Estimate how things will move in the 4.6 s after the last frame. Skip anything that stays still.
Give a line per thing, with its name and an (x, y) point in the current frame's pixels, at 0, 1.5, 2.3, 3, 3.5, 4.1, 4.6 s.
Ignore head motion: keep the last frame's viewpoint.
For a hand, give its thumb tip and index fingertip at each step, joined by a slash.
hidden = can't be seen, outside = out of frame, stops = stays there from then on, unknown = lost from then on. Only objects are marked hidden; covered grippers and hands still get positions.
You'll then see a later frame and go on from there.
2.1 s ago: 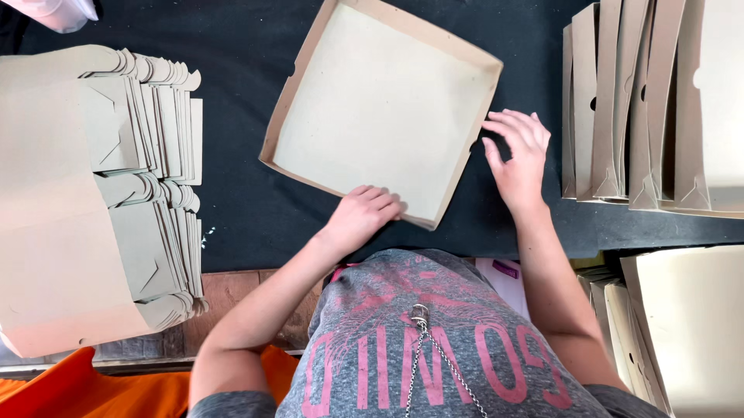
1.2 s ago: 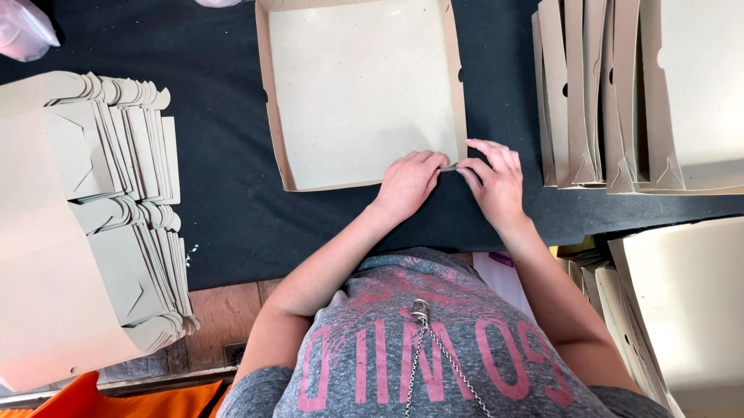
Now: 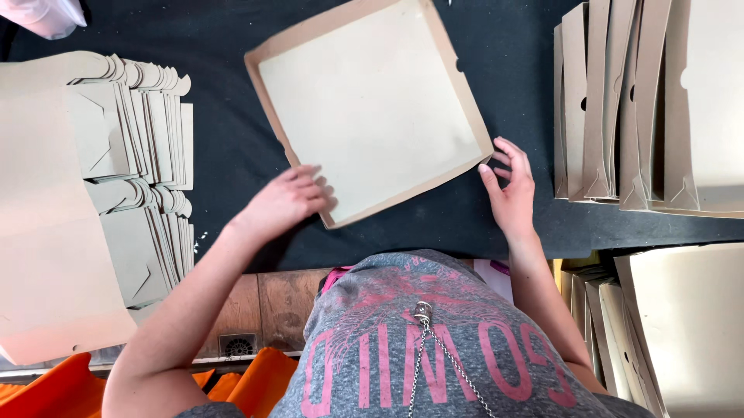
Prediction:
shallow square cardboard box: (370, 110) (391, 103) (381, 123) (380, 112) (383, 113) (381, 118) (390, 105)
left hand: (331, 206)/(320, 205) (452, 190)/(453, 190) (375, 234)/(365, 228) (446, 199)/(448, 197) (450, 205)/(450, 200) (365, 227)/(360, 221) (452, 200)/(456, 197)
right hand: (483, 166)/(497, 142) (482, 198)/(487, 197) (507, 166)/(506, 150) (461, 199)/(465, 201) (488, 203)/(486, 203) (507, 180)/(504, 164) (461, 204)/(463, 201)

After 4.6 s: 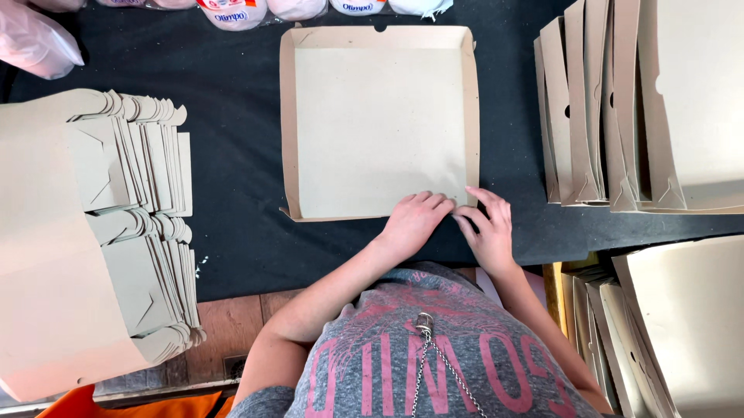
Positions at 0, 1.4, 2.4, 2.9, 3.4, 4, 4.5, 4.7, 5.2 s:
shallow square cardboard box: (380, 123) (384, 123) (380, 92) (389, 143) (386, 140) (384, 141) (384, 138) (382, 138) (385, 144)
left hand: (446, 212)/(450, 208) (454, 205)/(454, 202) (276, 176)/(270, 175) (323, 221)/(303, 204) (358, 214)/(339, 169) (385, 217)/(373, 160) (371, 190)/(358, 137) (354, 116)/(335, 72) (312, 68)/(313, 44)
right hand: (455, 214)/(457, 212) (482, 211)/(485, 209) (517, 126)/(520, 98) (479, 179)/(493, 169) (469, 174)/(494, 163) (481, 55)/(493, 46) (458, 32)/(469, 13) (452, 33)/(464, 10) (455, 39)/(470, 17)

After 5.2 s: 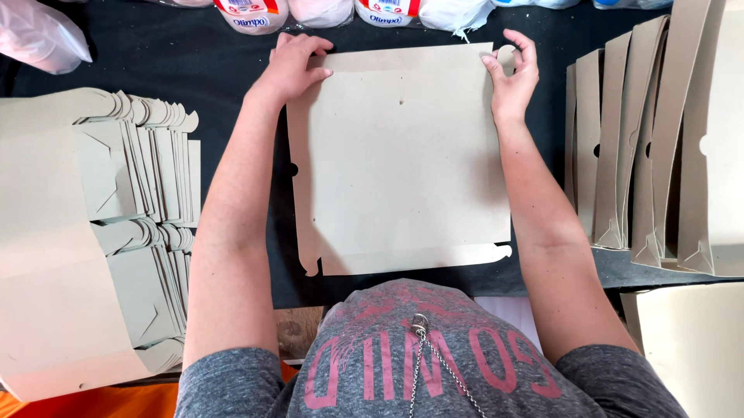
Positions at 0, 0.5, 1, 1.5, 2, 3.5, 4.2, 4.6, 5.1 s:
shallow square cardboard box: (401, 159) (401, 160) (400, 155) (397, 151) (397, 151) (343, 242) stops
shallow square cardboard box: (718, 145) (718, 145) (718, 145) (718, 145) (718, 145) (717, 173) (357, 184) (391, 133) (391, 133)
left hand: (330, 73)/(332, 48) (336, 73)/(304, 57) (404, 98)/(393, 60) (410, 191)/(395, 147) (367, 235)/(342, 197) (344, 245)/(287, 193) (340, 265)/(334, 273) (439, 230)/(432, 229) (444, 225)/(449, 220)
right hand: (484, 54)/(503, 33) (481, 56)/(497, 38) (419, 81)/(431, 51) (407, 164)/(422, 126) (441, 216)/(463, 178) (715, 313)/(715, 307) (490, 200)/(491, 186) (476, 223)/(477, 215) (461, 232)/(465, 232)

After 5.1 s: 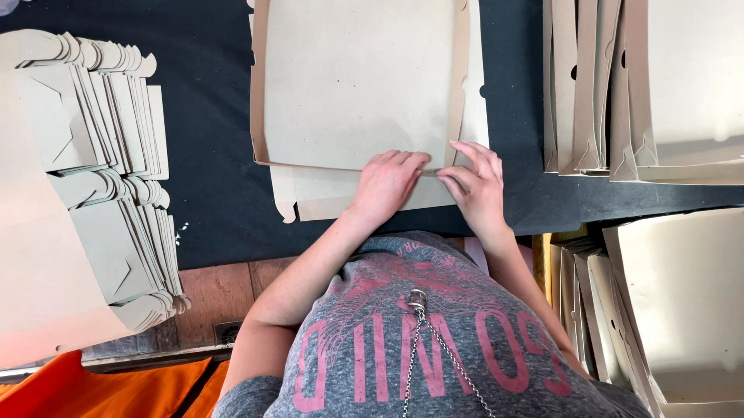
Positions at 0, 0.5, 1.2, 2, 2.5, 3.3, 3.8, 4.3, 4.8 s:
shallow square cardboard box: (360, 77) (359, 77) (349, 107) (359, 87) (358, 84) (358, 84) (358, 87) (362, 86) (357, 99)
left hand: (420, 169)/(425, 164) (420, 180)/(424, 168) (368, 235)/(356, 229) (430, 177)/(437, 173) (356, 159)/(367, 146) (416, 188)/(418, 185) (427, 181)/(434, 177) (432, 182)/(435, 178) (283, 180)/(275, 176)
right hand: (437, 175)/(441, 174) (463, 185)/(460, 182) (473, 148)/(472, 130) (443, 176)/(445, 177) (476, 184)/(466, 184) (430, 193)/(434, 187) (447, 182)/(456, 182) (467, 181)/(476, 180) (497, 161)/(492, 154)

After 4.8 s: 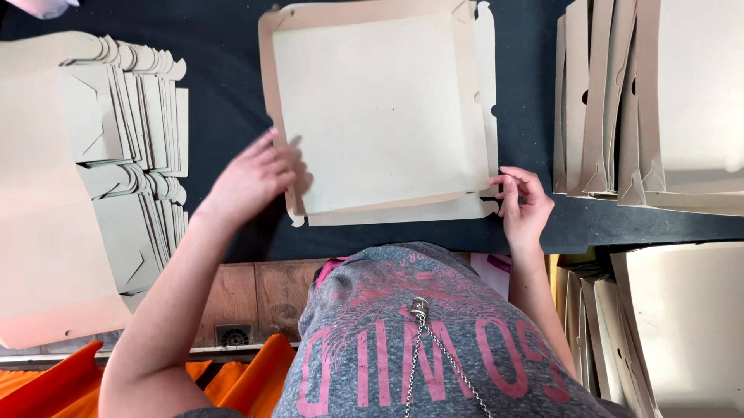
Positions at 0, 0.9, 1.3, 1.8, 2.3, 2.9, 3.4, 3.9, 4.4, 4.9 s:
shallow square cardboard box: (374, 110) (379, 99) (381, 99) (380, 104) (384, 103) (392, 86) (390, 114) stops
left hand: (298, 184)/(291, 180) (441, 196)/(442, 191) (438, 196)/(442, 195) (271, 129)/(293, 113) (281, 94)/(285, 82) (288, 77)/(268, 95) (310, 140)/(282, 106) (319, 141)/(290, 108) (319, 144)/(292, 109) (424, 204)/(421, 158)
right hand: (507, 177)/(503, 170) (453, 197)/(459, 197) (462, 201)/(468, 200) (497, 179)/(481, 156) (491, 112)/(488, 101) (522, 91)/(528, 96) (486, 167)/(511, 133) (492, 158)/(518, 130) (490, 164)/(517, 138) (492, 162)/(519, 136)

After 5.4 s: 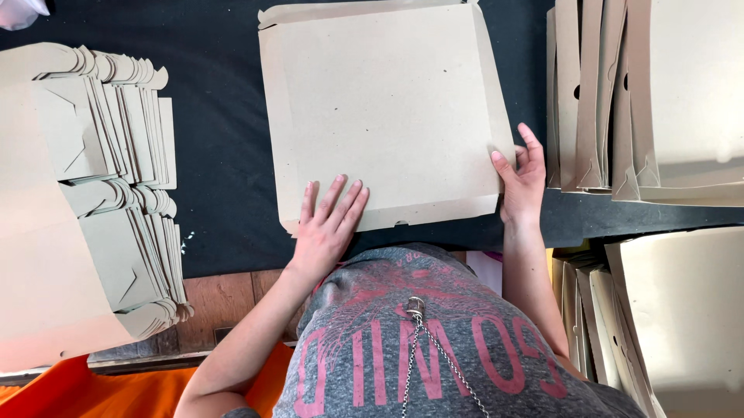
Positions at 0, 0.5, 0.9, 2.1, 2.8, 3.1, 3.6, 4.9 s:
shallow square cardboard box: (692, 93) (692, 93) (692, 93) (692, 93) (692, 93) (692, 93) (692, 93) (694, 115)
left hand: (349, 216)/(369, 190) (330, 227)/(355, 205) (329, 229)/(351, 209) (393, 141)/(387, 104) (357, 182)/(340, 147) (329, 198)/(307, 166) (310, 217)/(287, 187) (307, 216)/(262, 190)
right hand: (496, 154)/(524, 129) (492, 133)/(506, 113) (491, 21)/(488, 21) (395, 100)/(405, 62) (444, 167)/(468, 137) (452, 172)/(474, 141) (463, 216)/(472, 180) (611, 184)/(620, 199)

